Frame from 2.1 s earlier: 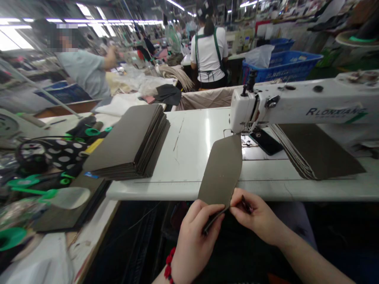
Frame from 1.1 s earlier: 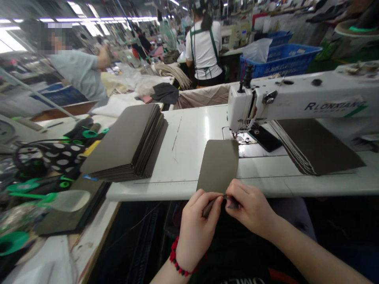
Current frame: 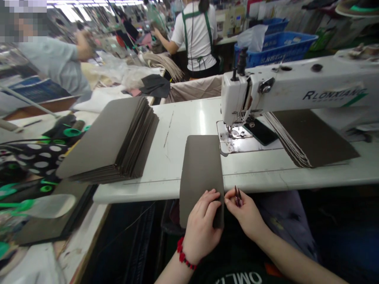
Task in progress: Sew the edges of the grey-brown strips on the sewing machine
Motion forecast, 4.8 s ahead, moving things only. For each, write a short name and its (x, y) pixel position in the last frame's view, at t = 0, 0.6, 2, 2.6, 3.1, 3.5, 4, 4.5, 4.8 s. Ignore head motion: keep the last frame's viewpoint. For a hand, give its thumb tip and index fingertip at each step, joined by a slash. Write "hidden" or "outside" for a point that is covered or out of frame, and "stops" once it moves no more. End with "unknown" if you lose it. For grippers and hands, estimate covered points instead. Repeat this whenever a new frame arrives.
grey-brown strip: (201, 174) (202, 174) (196, 156) stops
pink thread snips: (238, 196) (238, 197) (260, 138) (257, 139) (229, 163) (231, 160) (233, 162) (240, 166) (240, 166)
small white drawer: hidden hidden hidden hidden (141, 221) (136, 228) stops
red lighter: hidden hidden hidden hidden (124, 246) (124, 246) (134, 237) (140, 237) (200, 272)
left hand: (215, 218)/(224, 206) (213, 220)/(223, 207) (218, 185)/(219, 175) (140, 208)/(146, 204) (131, 227)/(138, 225) (123, 240)/(115, 238) (139, 216)/(130, 222) (134, 236)/(129, 234) (189, 266)/(188, 263)
right hand: (225, 200)/(227, 203) (225, 199)/(226, 202) (259, 123)/(250, 130) (255, 126)/(250, 135) (228, 170)/(228, 159) (229, 165)/(230, 153) (233, 164)/(232, 154) (240, 192)/(231, 184) (202, 264)/(196, 234)

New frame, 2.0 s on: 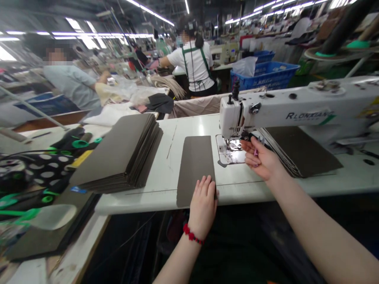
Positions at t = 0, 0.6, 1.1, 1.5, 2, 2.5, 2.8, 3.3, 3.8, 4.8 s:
pink thread snips: (253, 150) (251, 151) (227, 173) (229, 171) (232, 172) (237, 176) stops
red lighter: hidden hidden (126, 257) (126, 257) (136, 248) (142, 247) (203, 273) (248, 218) (218, 203) (204, 196)
left hand: (218, 194)/(219, 184) (142, 219)/(147, 216) (131, 240)/(138, 238) (123, 253)/(115, 251) (140, 228)/(131, 234) (134, 249)/(131, 245) (192, 274)/(190, 270) (214, 204)/(213, 194) (189, 195)/(194, 196) (181, 202)/(185, 200)
right hand: (251, 137)/(245, 143) (248, 140)/(245, 148) (227, 180)/(227, 170) (228, 175)/(229, 164) (231, 174)/(230, 165) (238, 199)/(230, 192) (204, 273)/(198, 241) (244, 220)/(239, 222) (216, 186)/(217, 209) (205, 181)/(204, 202)

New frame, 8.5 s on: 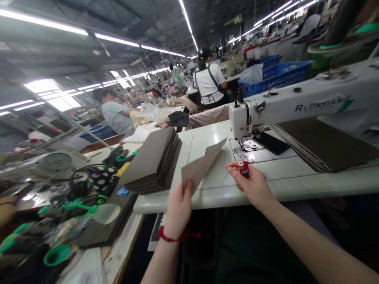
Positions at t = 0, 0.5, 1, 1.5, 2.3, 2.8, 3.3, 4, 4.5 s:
grey-brown strip: (203, 166) (137, 114) (147, 145) (146, 149) stops
grey-brown strip: (326, 144) (326, 144) (326, 144) (326, 144) (326, 144) (331, 133) (265, 185) (235, 180) (239, 176)
pink thread snips: (254, 172) (254, 172) (254, 172) (254, 172) (256, 163) hidden hidden (251, 164) (252, 164)
red lighter: (244, 169) (225, 194) (203, 210) (158, 237) hidden hidden hidden hidden hidden
left hand: (192, 183)/(194, 176) (97, 151)/(97, 135) (133, 167)/(139, 156) (135, 209)/(133, 196) (175, 202)/(171, 190) unknown
right hand: (230, 170)/(229, 169) (224, 196)/(223, 200) (203, 214)/(203, 214) (165, 239)/(162, 234) (267, 166)/(263, 168) (366, 164)/(334, 149) unknown

